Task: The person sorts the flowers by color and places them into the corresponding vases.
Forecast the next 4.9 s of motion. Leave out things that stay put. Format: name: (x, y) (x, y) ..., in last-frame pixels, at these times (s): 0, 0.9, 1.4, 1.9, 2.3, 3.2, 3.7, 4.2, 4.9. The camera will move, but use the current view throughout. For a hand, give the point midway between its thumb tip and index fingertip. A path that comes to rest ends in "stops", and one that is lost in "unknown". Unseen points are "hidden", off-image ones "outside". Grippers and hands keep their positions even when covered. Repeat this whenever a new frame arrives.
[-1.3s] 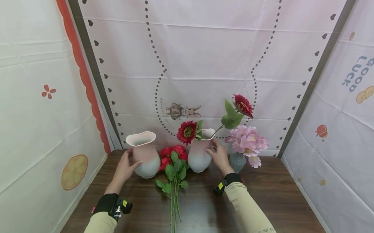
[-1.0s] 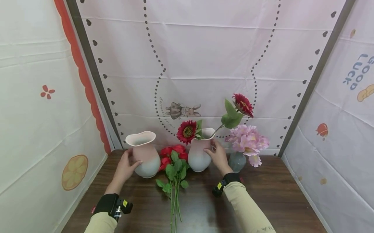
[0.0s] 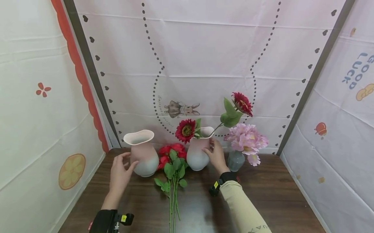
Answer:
red rose with leafy stem: (172, 172) (172, 172) (173, 172) (173, 172) (173, 172) (173, 169) (172, 164) (172, 161) (172, 158)
left hand: (127, 156) (167, 179) (166, 186) (167, 187) (168, 187) (166, 182) (164, 179) stops

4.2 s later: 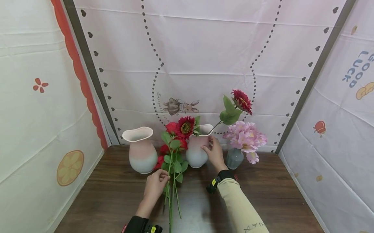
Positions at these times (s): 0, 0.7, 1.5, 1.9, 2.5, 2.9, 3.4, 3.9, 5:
red rose with leafy stem: (171, 159) (171, 156) (173, 154) (173, 154) (173, 154) (173, 155) (170, 155) (168, 155) (163, 154)
red rose with leafy stem: (177, 167) (177, 167) (177, 167) (177, 167) (177, 167) (176, 166) (177, 166) (179, 164) (184, 164)
right hand: (197, 141) (198, 140) (198, 147) (187, 156) (169, 173) (166, 176) (168, 174) (172, 169) (177, 170)

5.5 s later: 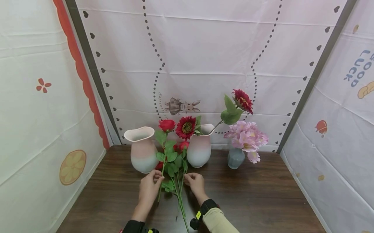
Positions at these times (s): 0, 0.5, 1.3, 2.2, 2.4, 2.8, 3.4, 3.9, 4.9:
red rose with leafy stem: (165, 154) (165, 154) (165, 153) (164, 147) (161, 138) (151, 110) (133, 90) (130, 93) (133, 128)
left hand: (156, 175) (156, 175) (156, 174) (155, 168) (152, 160) (142, 139) (127, 118) (126, 119) (127, 131)
right hand: (178, 174) (184, 170) (202, 144) (197, 138) stops

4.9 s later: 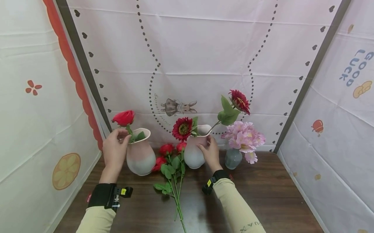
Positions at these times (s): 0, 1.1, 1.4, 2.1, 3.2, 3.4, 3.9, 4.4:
red rose with leafy stem: (182, 172) (182, 172) (182, 172) (182, 172) (174, 162) (171, 156) (159, 140) (141, 119)
left hand: (122, 133) (162, 160) (169, 171) (175, 183) (164, 173) (160, 170) (148, 160) (136, 143)

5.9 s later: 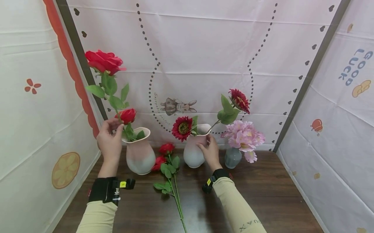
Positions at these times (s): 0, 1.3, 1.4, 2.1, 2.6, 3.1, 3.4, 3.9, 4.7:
red rose with leafy stem: (114, 99) (133, 130) stops
left hand: (113, 121) (117, 127) (118, 125) (137, 126) (159, 140) (169, 159) (171, 170) (170, 183) (167, 185)

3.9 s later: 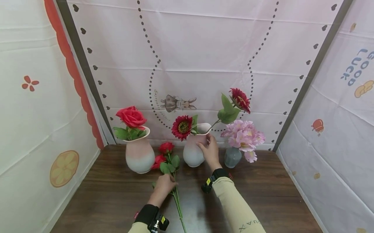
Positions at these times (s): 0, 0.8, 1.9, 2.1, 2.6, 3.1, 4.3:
red rose with leafy stem: (173, 175) (173, 173) (159, 132) (152, 124) (133, 106) (125, 95) (130, 100)
left hand: (169, 182) (166, 184) (154, 150) (149, 143) (136, 124) (128, 115) (129, 120)

